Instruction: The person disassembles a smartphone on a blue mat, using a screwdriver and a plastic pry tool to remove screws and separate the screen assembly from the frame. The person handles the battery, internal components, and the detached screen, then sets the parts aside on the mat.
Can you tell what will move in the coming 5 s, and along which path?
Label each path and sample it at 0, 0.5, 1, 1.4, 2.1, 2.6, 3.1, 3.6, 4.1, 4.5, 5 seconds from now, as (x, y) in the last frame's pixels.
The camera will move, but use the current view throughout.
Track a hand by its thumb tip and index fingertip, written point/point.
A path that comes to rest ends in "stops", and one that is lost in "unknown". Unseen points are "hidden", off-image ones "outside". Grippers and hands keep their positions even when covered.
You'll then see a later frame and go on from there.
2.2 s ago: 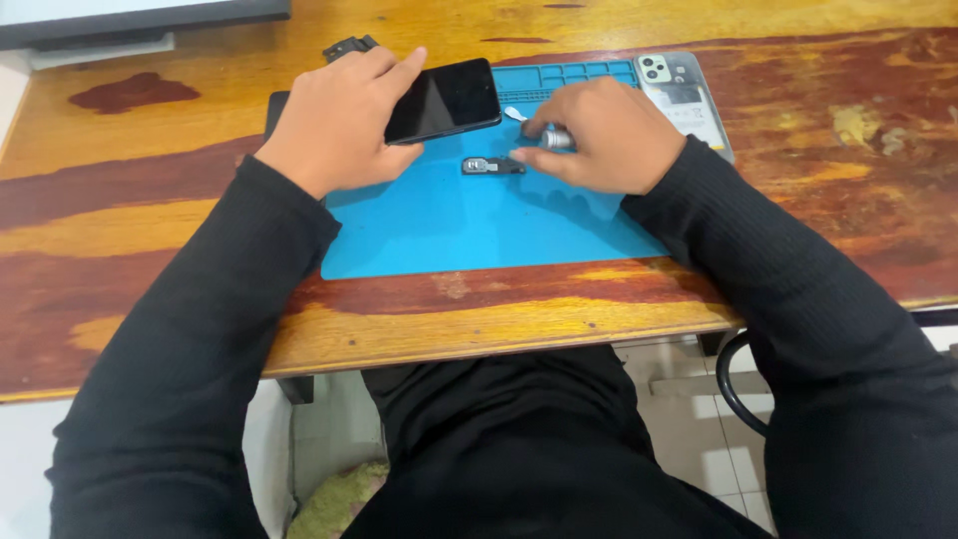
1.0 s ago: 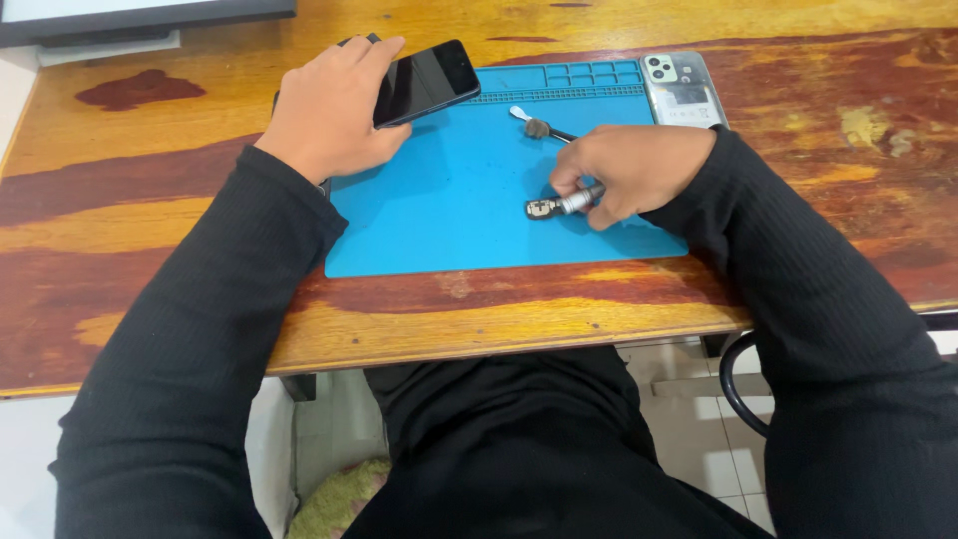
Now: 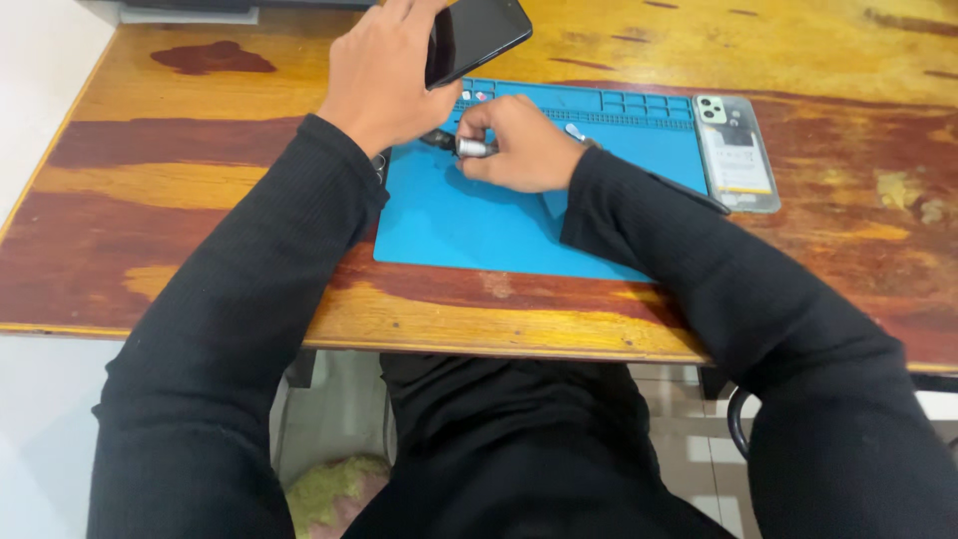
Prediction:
opened black smartphone with exposed battery: (457, 42) (419, 40) (424, 27) (511, 68) (508, 94) (500, 97) (503, 100) stops
silver precision screwdriver: (476, 148) (506, 152) (530, 168) (612, 217) (550, 186) (542, 178) (542, 171) (538, 169) (540, 178) (593, 146) (599, 166)
small black phone speaker module: (440, 141) (468, 144) (490, 164) (575, 193) hidden hidden hidden hidden hidden (547, 176) (547, 176)
left hand: (451, 81)/(446, 5) (427, 2)/(444, 6) outside/(462, 6) outside/(551, 63) (494, 62)/(533, 104) (489, 70)/(523, 105) (493, 72)/(527, 112) (500, 75)/(535, 115) (496, 76)/(532, 115) (492, 73)/(530, 99) (498, 74)/(531, 109)
right hand: (465, 169)/(472, 157) (495, 171)/(500, 158) (512, 191)/(523, 182) (595, 230)/(595, 209) (542, 197)/(534, 173) (525, 191)/(531, 181) (520, 186)/(529, 185) (515, 185)/(531, 191) (530, 198)/(538, 174) (579, 164)/(580, 144) (594, 184)/(589, 168)

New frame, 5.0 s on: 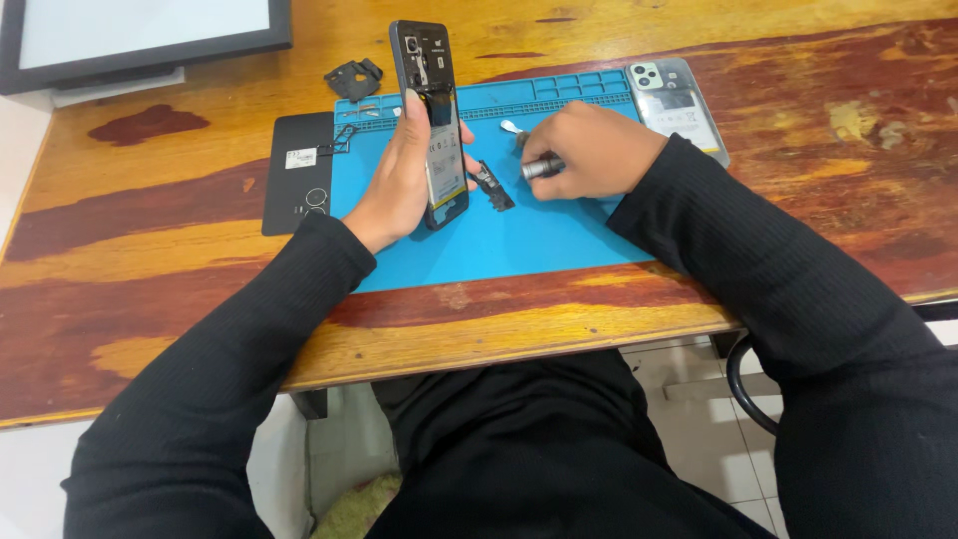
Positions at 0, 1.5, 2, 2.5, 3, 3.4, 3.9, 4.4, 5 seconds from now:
silver precision screwdriver: (542, 168) (520, 179) (550, 151) (551, 152) (548, 161) (524, 179) (539, 181) (506, 213) (494, 210)
small black phone speaker module: (493, 186) (489, 179) (517, 156) (518, 160) (517, 177) stops
left hand: (411, 103)/(463, 126) (406, 100)/(460, 127) (410, 102)/(462, 125) (409, 103)/(461, 127) (398, 74)/(482, 111) (396, 75)/(473, 116) (417, 93)/(473, 100) (444, 140)/(462, 108) (439, 136)/(454, 124)
right hand: (540, 186)/(534, 170) (516, 196)/(522, 178) (552, 166)/(549, 149) (552, 170)/(548, 150) (545, 176)/(541, 151) (506, 202)/(501, 180) (520, 202)/(519, 189) (496, 226)/(502, 215) (484, 220)/(506, 217)

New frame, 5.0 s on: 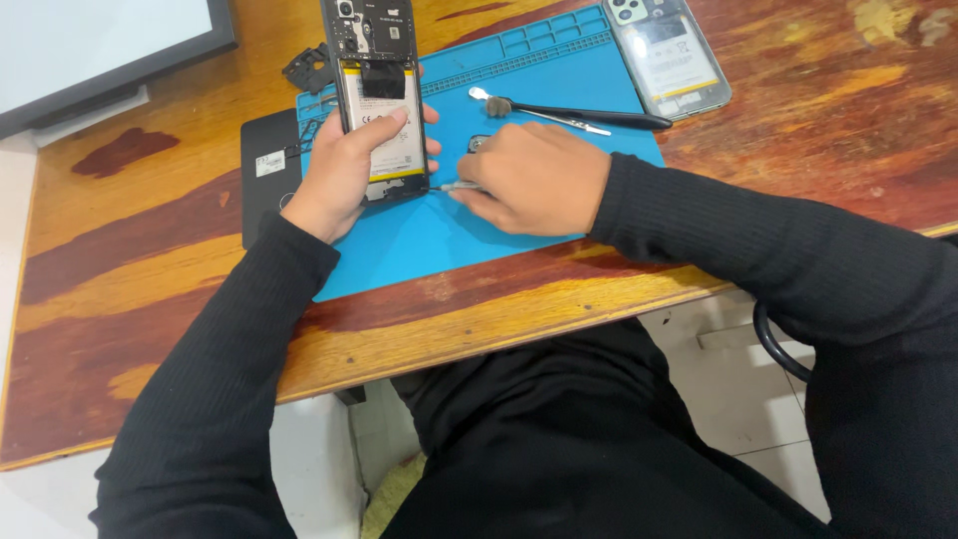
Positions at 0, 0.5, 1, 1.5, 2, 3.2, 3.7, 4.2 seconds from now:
silver precision screwdriver: (470, 186) (462, 185) (462, 189) (464, 189) (463, 188) (498, 77) stops
left hand: (399, 112)/(416, 95) (400, 109)/(418, 88) (398, 109)/(415, 80) (394, 111)/(413, 83) (394, 111)/(414, 90) (406, 110)/(424, 103) (412, 111)/(430, 106) (418, 116)/(437, 119)
right hand: (459, 199)/(486, 190) (455, 201)/(474, 171) (467, 199)/(465, 161) (456, 206)/(478, 169) (453, 197)/(482, 171) (492, 80)/(508, 71) (483, 85)/(504, 77) (485, 86)/(512, 74)

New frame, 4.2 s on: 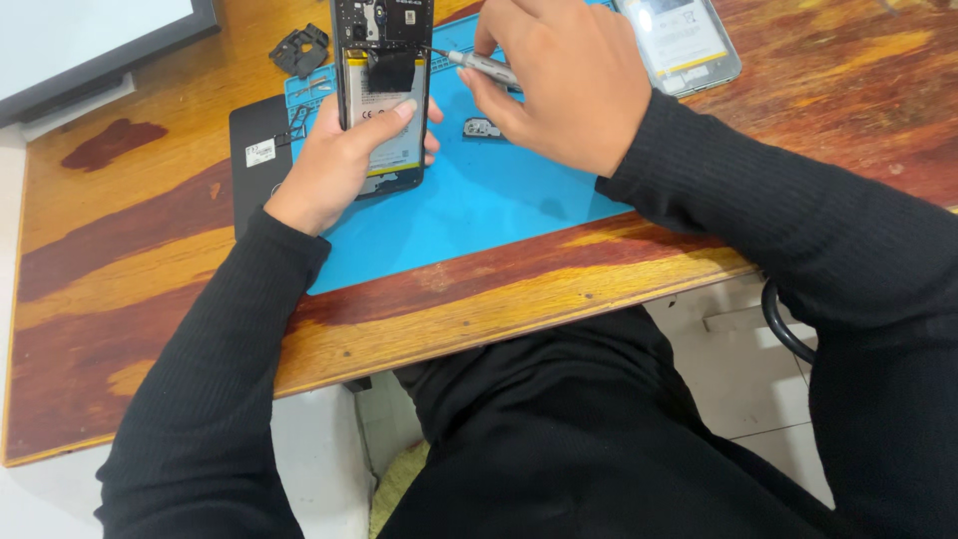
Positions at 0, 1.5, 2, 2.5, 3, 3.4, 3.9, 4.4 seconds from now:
opened black smartphone with exposed battery: (383, 85) (393, 111) (396, 117) (401, 121) (402, 119) (349, 66) (339, 60) (350, 58)
silver precision screwdriver: (489, 67) (480, 82) (496, 103) (522, 32) outside (508, 77) (495, 128) (459, 195)
small black phone speaker module: (486, 129) (438, 73) (449, 92) (467, 45) (494, 27) (478, 120) (455, 132) (471, 134)
left hand: (407, 105)/(427, 108) (388, 106)/(424, 99) (378, 87)/(423, 100) (380, 85)/(426, 102) (377, 74)/(429, 96) (268, 26)/(383, 47) (292, 18)/(383, 41) (305, 6)/(320, 9)
right hand: (477, 72)/(505, 59) (491, 83)/(475, 65) (499, 101)/(478, 86) (493, 41)/(482, 31) (522, 8)/(526, 1) (494, 98)/(498, 90) (476, 152)/(468, 127) (447, 229)/(431, 204)

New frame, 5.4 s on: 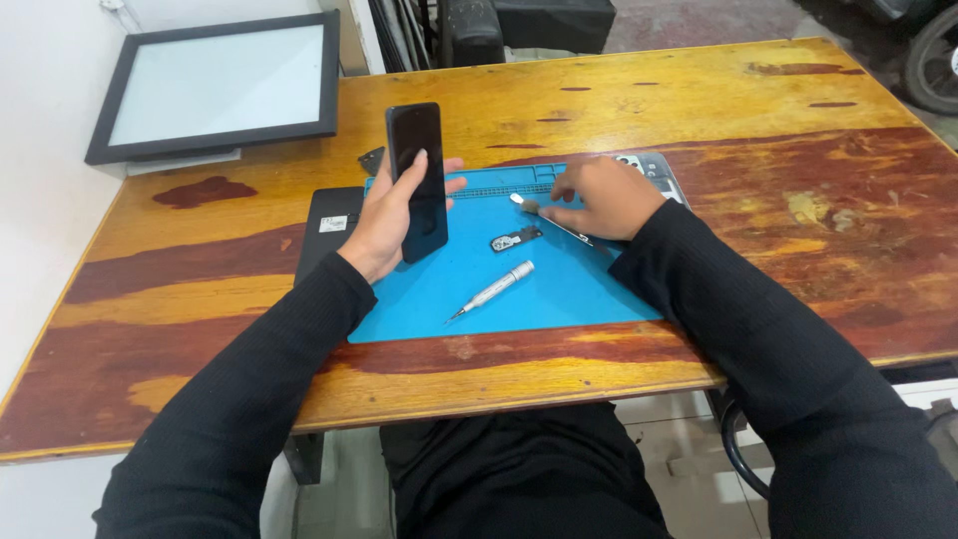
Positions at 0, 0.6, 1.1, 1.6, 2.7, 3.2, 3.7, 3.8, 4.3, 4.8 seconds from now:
opened black smartphone with exposed battery: (418, 181) (420, 180) (424, 175) (423, 181) (451, 196) stops
silver flat-tipped pry tool: (557, 223) (555, 220) (548, 209) (548, 203) (496, 182) stops
black-handled cleaning brush: (537, 208) (549, 214) (541, 205) (547, 190) (583, 223) stops
left hand: (418, 157)/(430, 144) (386, 141)/(454, 170) (380, 136)/(465, 172) (382, 136)/(467, 181) (443, 178)/(458, 188) (444, 178)/(458, 188) (443, 178)/(456, 188) (442, 176)/(457, 188) (446, 181)/(458, 189) (453, 188)/(456, 184)
right hand: (548, 217)/(556, 205) (548, 224)/(534, 207) (550, 223)/(561, 213) (557, 225)/(563, 213) (503, 192)/(484, 190) (499, 199)/(484, 197) (500, 195)/(485, 193) (500, 197)/(485, 194) (501, 198)/(487, 197) (500, 199)/(487, 203)

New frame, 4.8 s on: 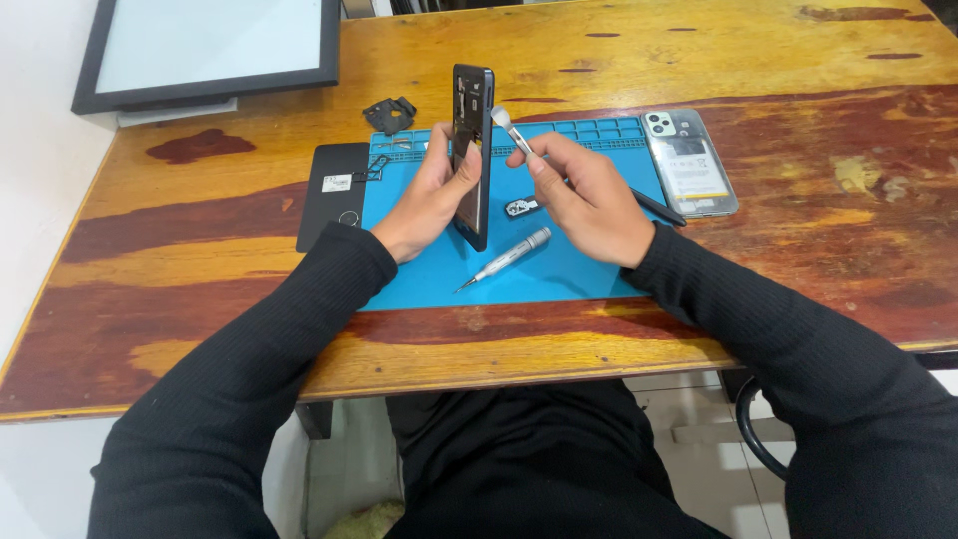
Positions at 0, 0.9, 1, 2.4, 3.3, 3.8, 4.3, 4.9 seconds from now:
silver flat-tipped pry tool: (528, 153) (529, 153) (527, 153) (527, 142) (529, 217) (511, 236) (497, 237) (502, 260)
left hand: (476, 150)/(478, 145) (484, 161)/(487, 140) (481, 160)/(485, 136) (480, 157)/(481, 149) (477, 142)/(469, 135) (475, 137)/(473, 147) (447, 134)/(468, 165) (477, 136)/(491, 154)
right hand: (529, 163)/(513, 168) (484, 226)/(531, 192) (474, 238)/(524, 190) (490, 278)/(529, 163) (496, 267)/(536, 229) (478, 267)/(493, 249) (469, 254)/(496, 253) (464, 282)/(522, 285)

